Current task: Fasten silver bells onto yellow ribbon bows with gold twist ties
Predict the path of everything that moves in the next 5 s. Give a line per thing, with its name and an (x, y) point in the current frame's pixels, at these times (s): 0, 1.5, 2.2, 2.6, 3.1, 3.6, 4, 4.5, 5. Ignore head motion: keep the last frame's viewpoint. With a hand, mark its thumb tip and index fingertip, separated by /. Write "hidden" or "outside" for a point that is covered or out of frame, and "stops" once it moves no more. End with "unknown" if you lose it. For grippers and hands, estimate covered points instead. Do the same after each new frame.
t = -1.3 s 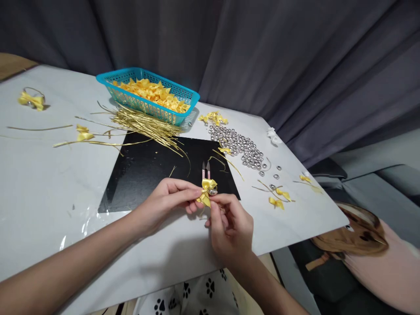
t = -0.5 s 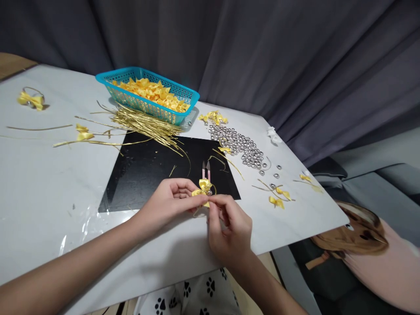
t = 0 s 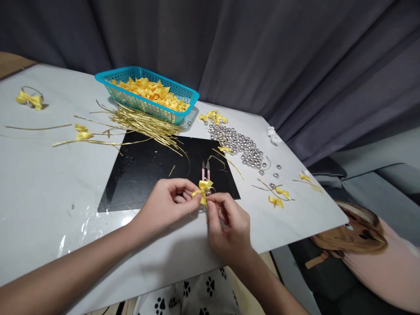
gold twist tie: (206, 207) (199, 204) (197, 210) (198, 209) (196, 206) stops
left hand: (203, 200)/(200, 201) (209, 196)/(207, 202) (209, 198)/(207, 205) (207, 195)/(206, 202) (204, 191)/(204, 197) stops
right hand: (212, 204)/(206, 202) (220, 197)/(215, 197) (211, 193)/(203, 194) (211, 191)/(203, 191) (218, 198)/(215, 201) (219, 199)/(215, 205) (216, 199)/(212, 203) (213, 199)/(210, 203) (212, 199)/(208, 202)

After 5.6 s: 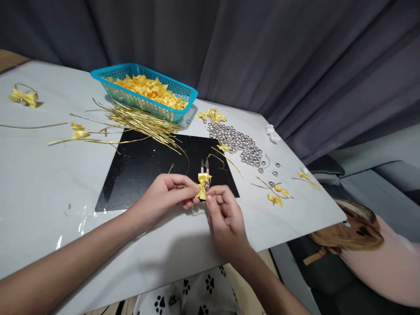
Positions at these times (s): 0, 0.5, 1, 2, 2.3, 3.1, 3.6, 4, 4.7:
gold twist tie: (196, 206) (195, 205) (197, 205) (201, 203) (200, 203) (200, 204) (203, 205) (202, 203) (207, 179)
left hand: (202, 190)/(198, 199) (200, 189)/(198, 201) (204, 187)/(202, 197) (206, 192)/(201, 202) (202, 192)/(201, 199) (202, 191)/(200, 202) (203, 199)/(200, 206) (204, 198)/(199, 205) (196, 192)/(194, 196)
right hand: (208, 196)/(204, 198) (209, 198)/(204, 201) (209, 196)/(206, 199) (209, 196)/(205, 199) (206, 195)/(204, 200) (205, 195)/(203, 199) (207, 199)/(204, 204) (206, 196)/(202, 201) (232, 153)/(229, 159)

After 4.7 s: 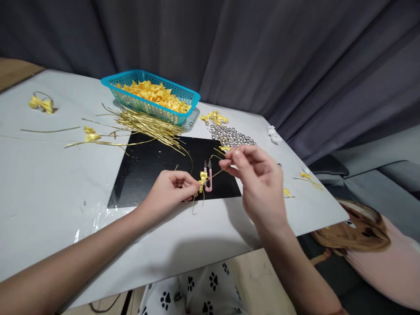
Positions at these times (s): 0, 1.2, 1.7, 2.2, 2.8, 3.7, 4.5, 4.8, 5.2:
yellow ribbon bow with silver bell: (203, 181) (206, 186) (209, 189) (209, 188) (213, 191) (206, 191) stops
gold twist tie: (211, 178) (276, 179) (210, 217) (206, 209) (205, 208) (250, 190) (208, 203) (205, 202) (212, 194)
left hand: (200, 190)/(198, 194) (200, 193)/(201, 196) (207, 189)/(202, 198) (208, 193)/(208, 195) (210, 195)/(206, 198) (206, 188)/(195, 199) stops

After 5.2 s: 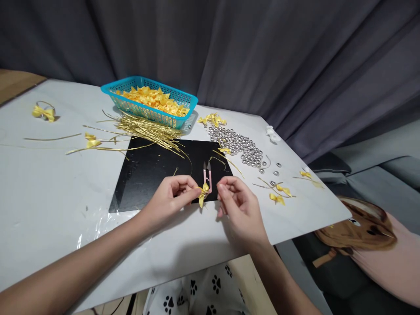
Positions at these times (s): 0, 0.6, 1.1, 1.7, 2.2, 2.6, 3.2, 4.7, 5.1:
yellow ribbon bow with silver bell: (203, 193) (202, 186) (208, 183) (208, 187) (207, 184) (206, 183) (202, 180) (197, 187) (209, 194)
gold twist tie: (211, 196) (246, 189) (208, 193) (206, 195) (205, 196) (204, 195) (205, 196) hidden (209, 183)
left hand: (204, 189)/(196, 200) (200, 182)/(197, 194) (208, 186)/(208, 193) (209, 189)/(205, 199) (208, 187)/(205, 195) (205, 184)/(203, 190) (201, 181)/(200, 186) (200, 190)/(199, 198) (203, 198)/(202, 205)
right hand: (219, 183)/(219, 187) (349, 166)/(353, 171) (211, 187)/(215, 190) (203, 196)/(211, 201) (205, 193)/(212, 199) (204, 194)/(209, 197) (209, 199)/(206, 198) (199, 193)/(200, 199) (211, 173)/(214, 179)

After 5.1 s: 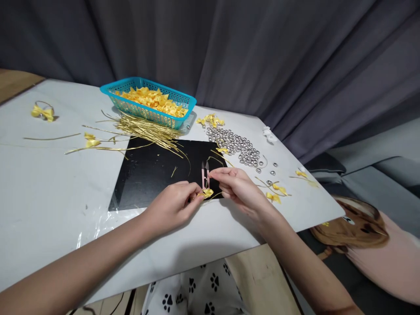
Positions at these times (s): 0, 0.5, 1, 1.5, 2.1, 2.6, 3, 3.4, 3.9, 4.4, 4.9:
yellow ribbon bow with silver bell: (207, 192) (196, 186) (201, 183) (200, 183) (203, 189) (203, 190) (203, 191) (197, 189) (204, 191) (200, 187) (201, 187)
gold twist tie: (207, 182) (208, 188) (209, 194) (211, 191) (197, 182) (214, 182) (197, 182) (198, 182) (200, 181) (205, 188) (210, 194)
left hand: (202, 197)/(200, 203) (198, 190)/(197, 196) (202, 182)/(199, 189) (199, 183)/(197, 189) (197, 192)/(194, 200) (200, 191)/(198, 199) (196, 195)/(194, 202) (197, 194)/(195, 201) (197, 195)/(197, 202) (200, 189)/(195, 195) (202, 185)/(198, 192)
right hand: (209, 172)/(212, 177) (197, 195)/(200, 200) (212, 199)/(214, 206) (219, 194)/(222, 200) (195, 173)/(199, 178) (220, 178)/(225, 179) (198, 172)/(201, 176) (197, 204)/(201, 207) (201, 169)/(205, 172) (199, 204)/(201, 208) (216, 200)/(221, 201)

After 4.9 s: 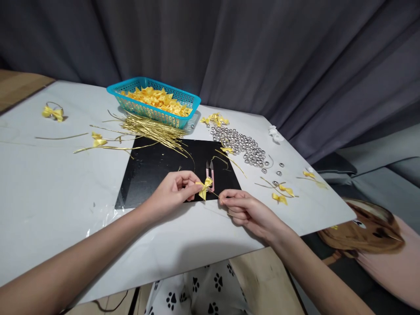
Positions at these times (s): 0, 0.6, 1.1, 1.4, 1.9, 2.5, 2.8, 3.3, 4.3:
gold twist tie: (215, 194) (209, 202) (203, 198) (205, 196) (207, 200) (223, 186) (215, 179) (213, 187) (209, 202)
left hand: (206, 185)/(202, 191) (205, 183)/(200, 189) (205, 185)/(200, 192) (209, 189)/(205, 195) (210, 189)/(206, 194) (205, 184)/(202, 191) (206, 194)/(204, 200) (202, 198)/(198, 202) (208, 186)/(205, 190)
right hand: (221, 200)/(225, 201) (215, 212)/(217, 220) (203, 207)/(204, 209) (200, 198)/(200, 208) (202, 195)/(200, 205) (233, 187)/(240, 197) (220, 167)/(223, 177) (197, 195)/(201, 209) (216, 217)/(222, 227)

